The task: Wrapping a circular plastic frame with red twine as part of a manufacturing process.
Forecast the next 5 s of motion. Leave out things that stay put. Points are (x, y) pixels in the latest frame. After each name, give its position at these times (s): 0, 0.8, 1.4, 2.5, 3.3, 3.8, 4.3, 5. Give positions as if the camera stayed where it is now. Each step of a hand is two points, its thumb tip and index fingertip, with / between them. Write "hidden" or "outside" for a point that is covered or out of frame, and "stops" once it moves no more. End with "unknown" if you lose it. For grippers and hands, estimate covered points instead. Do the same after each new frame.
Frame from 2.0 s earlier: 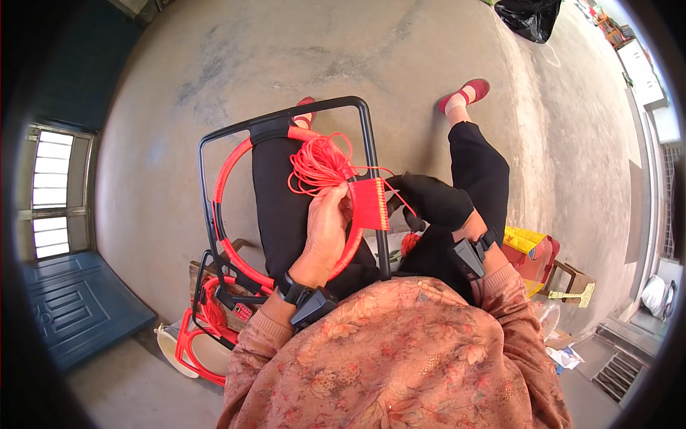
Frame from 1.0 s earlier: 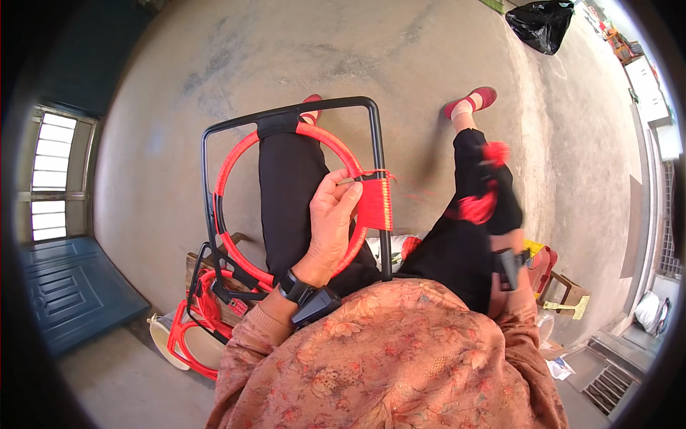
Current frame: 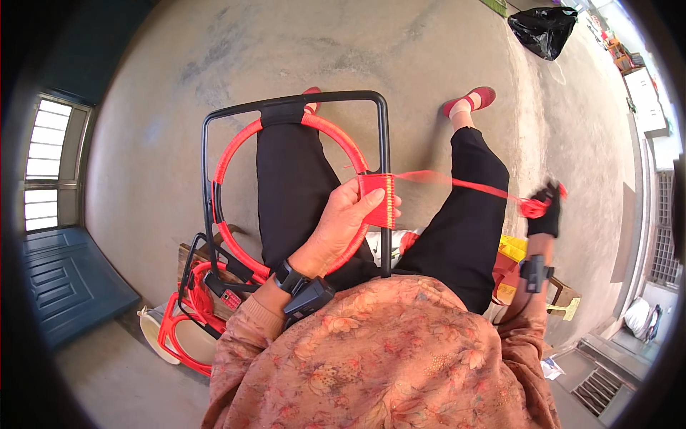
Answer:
bundle of red twine: (541, 202) (342, 185) (507, 162) (406, 203) (435, 196) (436, 196) (354, 163) (359, 165)
left hand: (380, 190)/(389, 186) (347, 183)/(349, 170) (352, 179)/(349, 173) (360, 183)/(363, 179) (357, 177)/(367, 182) (360, 176)/(374, 178) (352, 175)/(342, 158) (359, 179)/(369, 171)
right hand: (554, 186)/(546, 181) (402, 159)/(408, 133) (505, 158)/(506, 147) (391, 184)/(388, 182) (448, 155)/(439, 161) (445, 159)/(438, 168) (382, 168)/(372, 149) (402, 176)/(394, 162)

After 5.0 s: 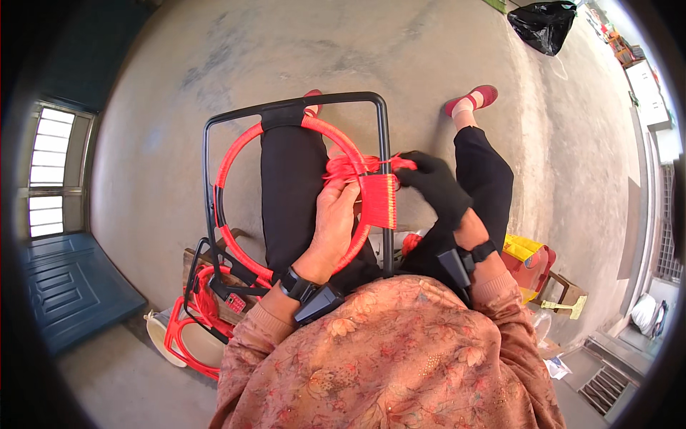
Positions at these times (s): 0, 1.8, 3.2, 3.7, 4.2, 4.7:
black rectangular plastic frame with red twine-wrapped ring: (293, 198) (300, 195) (327, 166) (334, 159) (312, 170) (315, 172)
bundle of red twine: (359, 167) (464, 167) (425, 178) (435, 176) (410, 194) (417, 191)
left hand: (360, 182)/(369, 173) (380, 175)/(375, 172) (243, 299)/(225, 300) (243, 297)/(226, 299) (242, 296)/(229, 299) (232, 305)/(223, 306)
right hand: (403, 177)/(395, 163) (481, 207)/(476, 183) (417, 155)/(407, 150) (426, 151)/(414, 147) (394, 155)/(399, 159) (408, 179)/(406, 159)

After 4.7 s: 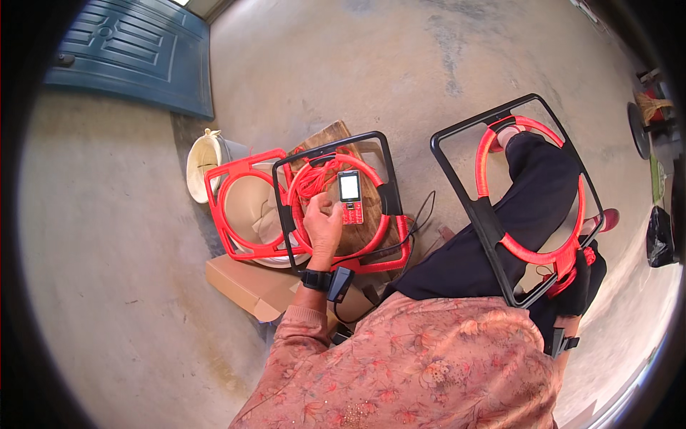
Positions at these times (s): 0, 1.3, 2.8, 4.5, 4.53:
black rectangular plastic frame with red twine-wrapped ring: (525, 193) (524, 190) (519, 188) (551, 211) (543, 208)
bundle of red twine: (568, 277) (557, 265) (553, 259) (564, 244) (566, 245)
left hand: (338, 205)/(326, 197) (544, 241)/(548, 232) (546, 223)/(546, 221) (560, 242)/(570, 232) (557, 237)/(565, 228)
right hand: (571, 266)/(581, 254) (561, 245)/(553, 248) (556, 241)/(550, 241) (555, 251)/(567, 238) (558, 257)/(570, 245)

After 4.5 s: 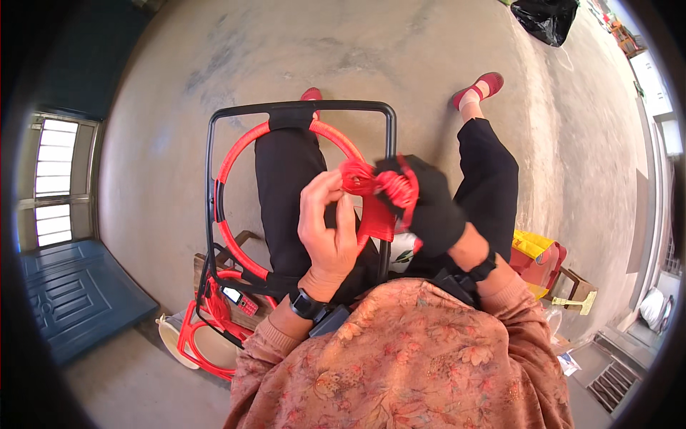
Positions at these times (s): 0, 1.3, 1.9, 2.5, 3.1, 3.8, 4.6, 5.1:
black rectangular plastic frame with red twine-wrapped ring: (297, 202) (294, 199) (294, 199) (292, 199) (291, 202) (293, 200) (294, 199) (277, 184)
bundle of red twine: (378, 183) (426, 180) (347, 184) (345, 173) (459, 183) (444, 188) (509, 182) (474, 220)
left hand: (348, 198)/(347, 181) (378, 190)/(390, 186) (356, 186)/(335, 159) (358, 188)/(362, 175) (359, 186)/(362, 175) (357, 182)/(366, 184) (360, 179)/(368, 184) (273, 187)/(303, 168)
right hand: (382, 201)/(381, 178) (434, 145)/(427, 160) (382, 184)/(367, 164) (394, 189)/(384, 178) (437, 166)/(426, 164) (444, 156)/(435, 159) (521, 146)/(509, 151) (489, 210)/(468, 211)

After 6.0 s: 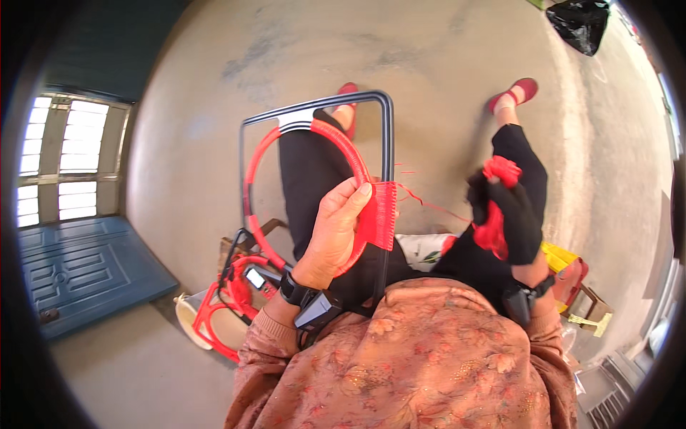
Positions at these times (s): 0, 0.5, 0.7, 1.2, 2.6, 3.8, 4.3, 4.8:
bundle of red twine: (494, 207) (421, 125) (423, 129) (424, 125) (425, 152) (424, 187) (512, 199) (441, 194)
left hand: (366, 186)/(380, 183) (402, 194)/(415, 195) (397, 194)/(411, 196) (379, 172)/(404, 177) (384, 176)/(390, 179) (400, 185)/(404, 181) (399, 181)/(401, 164) (406, 180)/(404, 158)
right hand: (491, 178)/(475, 178) (402, 115)/(403, 116) (404, 117)/(406, 116) (405, 117)/(408, 118) (423, 152)/(428, 128) (413, 192)/(404, 176) (519, 176)/(512, 151) (426, 184)/(420, 173)

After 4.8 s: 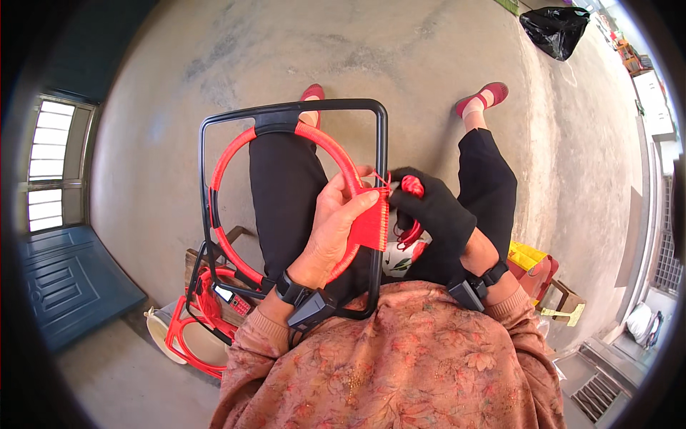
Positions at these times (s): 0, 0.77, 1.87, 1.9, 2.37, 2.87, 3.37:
bundle of red twine: (411, 204) (422, 200) (429, 134) (423, 138) (369, 162) (364, 158) (559, 227)
left hand: (376, 192)/(372, 168) (372, 185)/(370, 186) (379, 184)/(351, 151) (378, 184)/(354, 152) (377, 184)/(382, 175) (375, 180)/(378, 171) (374, 183)/(377, 187)
right hand: (395, 194)/(389, 182) (436, 153)/(422, 170) (383, 158)/(368, 146) (378, 160)/(362, 147) (409, 169)/(404, 166) (400, 174)/(391, 185) (563, 210)/(560, 187)

